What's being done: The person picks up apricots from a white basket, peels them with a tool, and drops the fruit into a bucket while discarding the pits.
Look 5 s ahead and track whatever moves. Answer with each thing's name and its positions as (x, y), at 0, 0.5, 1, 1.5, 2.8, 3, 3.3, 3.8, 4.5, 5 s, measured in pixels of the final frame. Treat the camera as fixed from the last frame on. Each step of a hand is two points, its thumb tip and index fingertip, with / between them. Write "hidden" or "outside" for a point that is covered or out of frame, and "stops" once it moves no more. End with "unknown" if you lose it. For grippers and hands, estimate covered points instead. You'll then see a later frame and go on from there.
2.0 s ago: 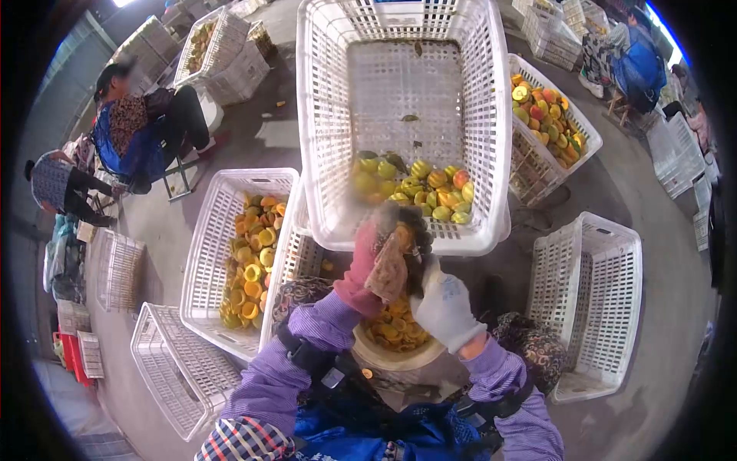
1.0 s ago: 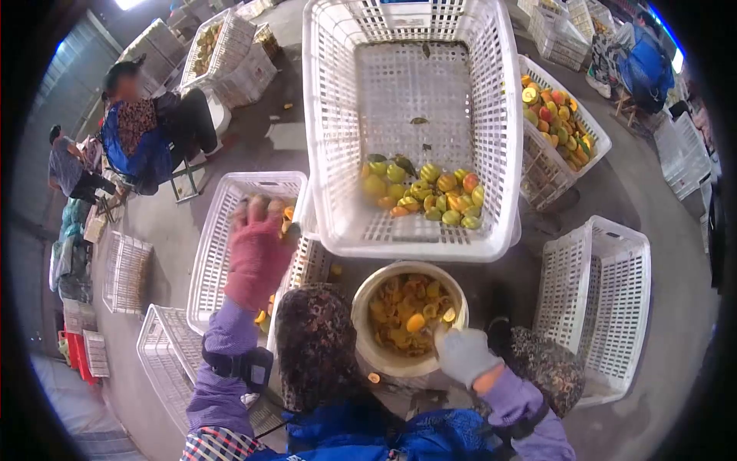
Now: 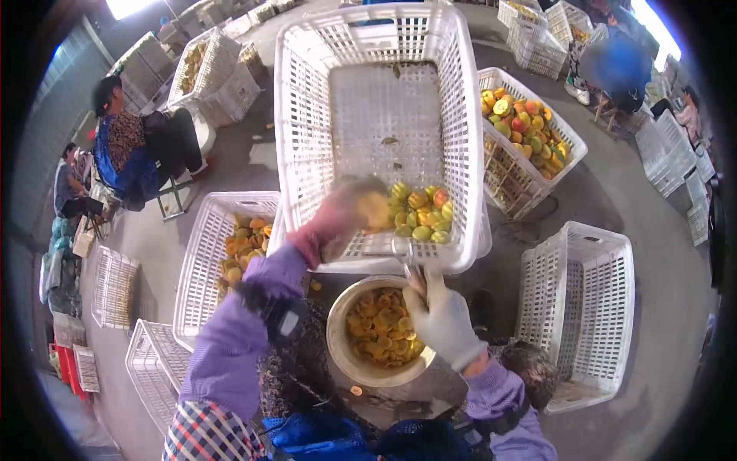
metal loop pitting knife: (411, 267) (394, 280) (388, 271) (380, 288) (402, 339) (421, 301) (424, 270) (389, 271) (380, 286) (379, 312)
orange apricot half: (372, 209) (372, 258) (365, 254) (363, 258) hidden hidden hidden hidden hidden hidden
yellow-orange apricot half: hidden hidden hidden hidden hidden (366, 208) (397, 240) (369, 254) (368, 255) (361, 292)
left hand: (370, 219)/(379, 187) (371, 267)/(369, 236) (371, 268)/(367, 238) (361, 246)/(364, 238) (366, 212)/(354, 207) (365, 206)/(365, 203) (376, 246)/(390, 228) (389, 276)/(386, 238) (357, 234)/(374, 225) (364, 259)/(380, 272)
right hand: (409, 293)/(420, 266) (399, 295)/(401, 267) (391, 302)/(397, 274) (377, 311)/(380, 281) (421, 358)/(425, 347) (430, 321)/(436, 304) (409, 296)/(417, 279) (394, 294)/(400, 268) (377, 307)/(385, 290) (372, 339)/(373, 340)

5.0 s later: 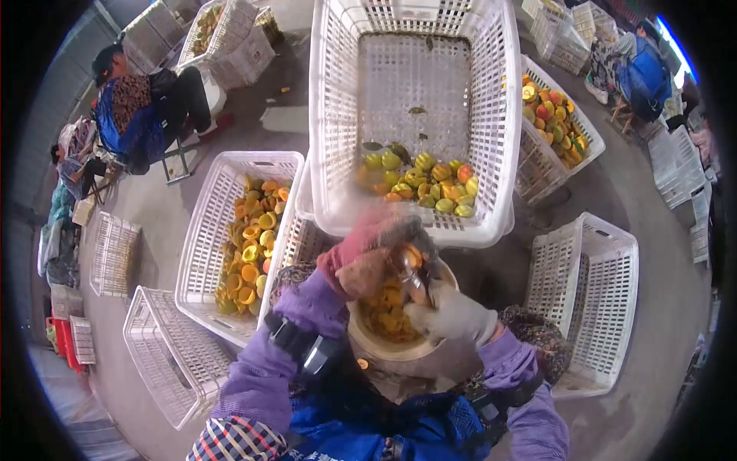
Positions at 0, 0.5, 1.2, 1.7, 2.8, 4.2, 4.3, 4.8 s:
metal loop pitting knife: (416, 280) (420, 314) (421, 301) (435, 228) (421, 220) (510, 247) (508, 253) (437, 229)
yellow-orange apricot half: (407, 257) (279, 235) hidden hidden hidden hidden hidden hidden
orange apricot half: hidden hidden hidden (398, 174) (402, 190) hidden hidden hidden
yellow-green apricot half: hidden hidden hidden hidden hidden hidden (416, 160) (415, 207)
left hand: (415, 221)/(425, 238) (270, 212)/(280, 209) (407, 192)/(405, 188) (391, 159)/(396, 157) (417, 206)/(418, 175) (422, 156)/(419, 145) (426, 154)/(421, 145) (420, 223)/(428, 188)
right hand: (407, 309)/(406, 310) (427, 323)/(429, 309) (436, 313)/(434, 289) (438, 251)/(444, 223) (418, 237)/(428, 220) (506, 267)/(514, 244) (499, 270)/(508, 250) (437, 255)/(449, 242)

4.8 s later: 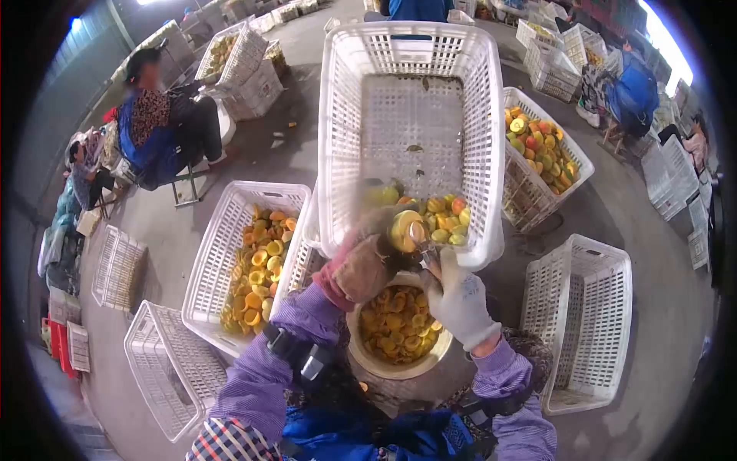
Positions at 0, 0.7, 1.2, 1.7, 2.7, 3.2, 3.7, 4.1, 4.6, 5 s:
metal loop pitting knife: (427, 250) (409, 270) hidden hidden (411, 266) (413, 262) (407, 272) (419, 257) (420, 259) hidden
yellow-green apricot half: (407, 230) (401, 236) hidden hidden hidden (394, 238) (399, 244) (401, 236) (402, 240) hidden
left hand: (411, 243)/(418, 215) (404, 239)/(401, 217) (383, 233)/(394, 237) (387, 227)/(394, 228) (394, 225)/(397, 209) (381, 220)/(395, 218) (398, 247)/(401, 226) (398, 234)/(406, 223) (378, 224)/(405, 219) (397, 239)/(405, 235)
right hand: (427, 273)/(438, 261) (402, 287)/(399, 260) (421, 285)/(420, 254) (396, 288)/(403, 266) (400, 288)/(396, 267) (417, 284)/(422, 254) (405, 291)/(404, 269) (424, 280)/(424, 248) (418, 282)/(427, 258) (413, 293)/(425, 263)

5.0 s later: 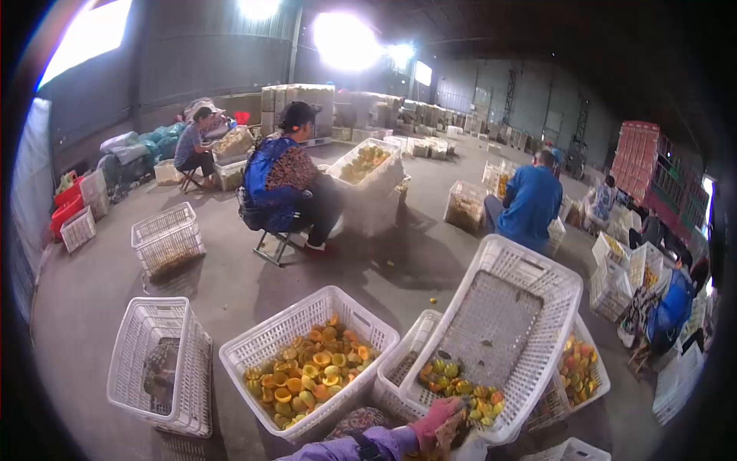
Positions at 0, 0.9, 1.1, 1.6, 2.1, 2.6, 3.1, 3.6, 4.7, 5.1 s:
metal loop pitting knife: hidden hidden (427, 426) (436, 431) (445, 431) outside outside (488, 452) hidden outside
yellow-green apricot half: hidden hidden hidden (442, 412) (459, 415) (410, 384) hidden hidden hidden hidden
yellow apricot half: hidden hidden hidden hidden hidden hidden hidden (494, 384) outside outside
left hand: (462, 406)/(467, 405) (421, 388)/(422, 392) (429, 409)/(440, 397) (451, 402)/(453, 408) (468, 398)/(471, 410) (411, 368)/(414, 364) (492, 389)/(488, 381) (496, 379)/(500, 377) (567, 434)/(570, 422) (482, 408)/(485, 401)
right hand: (451, 444)/(468, 428) (416, 432)/(425, 420) (415, 434)/(421, 425) (426, 441)/(426, 437) (432, 441)/(431, 443) outside outside outside/(499, 453) outside outside

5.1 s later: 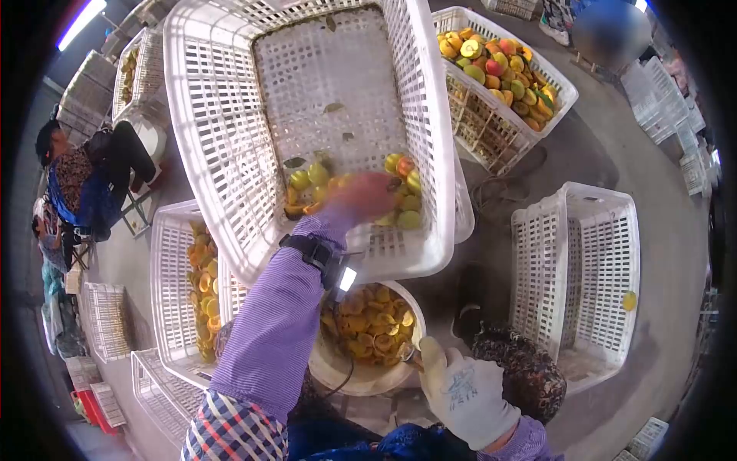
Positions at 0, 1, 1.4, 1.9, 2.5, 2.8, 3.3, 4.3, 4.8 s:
metal loop pitting knife: (411, 355) (389, 299) (354, 311) (353, 319) (366, 307) (356, 311) (360, 315) (332, 350) (368, 359)
bright orange apricot half: hidden (364, 249) (321, 286) (328, 288) (327, 291) (297, 294) (335, 293) (316, 335) (217, 315)
left hand: (392, 200)/(393, 184) (370, 265)/(370, 227) (328, 290)/(303, 236) (308, 278)/(320, 257) (313, 298)/(327, 249) (294, 325)/(316, 250) (337, 304)/(329, 259) (317, 336)/(329, 299) (199, 303)/(204, 273)
right hand: (428, 376)/(433, 354) (384, 327)/(398, 307) (361, 338)/(368, 319) (353, 346)/(357, 308) (346, 341)/(348, 328) (345, 345)/(347, 339) (360, 337)/(371, 326) (319, 380)/(328, 376) (372, 372)/(379, 352)

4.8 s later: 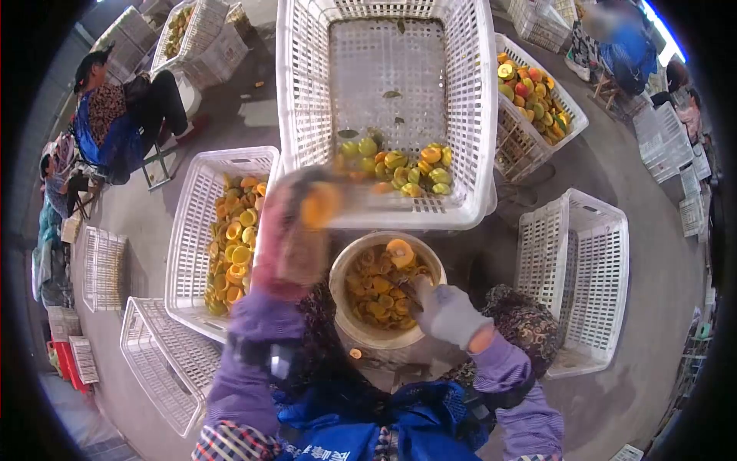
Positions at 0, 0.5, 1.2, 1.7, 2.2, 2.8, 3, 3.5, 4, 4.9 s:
metal loop pitting knife: (412, 293) (424, 305) (462, 234) (435, 238) (425, 248) (415, 251) (418, 249) (412, 248) (417, 259) (395, 316)
orange apricot half: hidden hidden (431, 173) (418, 218) (415, 217) (407, 222) (406, 214) (404, 217) (400, 238) (245, 231)
left hand: (311, 189)/(318, 168) (418, 148)/(416, 144) (421, 163)/(430, 157) (426, 231)/(431, 202) (414, 223)/(418, 201) (414, 230)/(415, 211) (399, 219)/(399, 199) (408, 225)/(407, 203) (419, 251)/(420, 223) (237, 209)/(246, 203)
right hand: (415, 305)/(422, 288) (434, 325)/(427, 306) (460, 254)/(471, 240) (432, 267)/(442, 240) (417, 267)/(426, 235) (409, 266)/(407, 237) (419, 260)/(420, 235) (404, 261)/(402, 246) (408, 289)/(407, 288) (403, 324)/(408, 317)

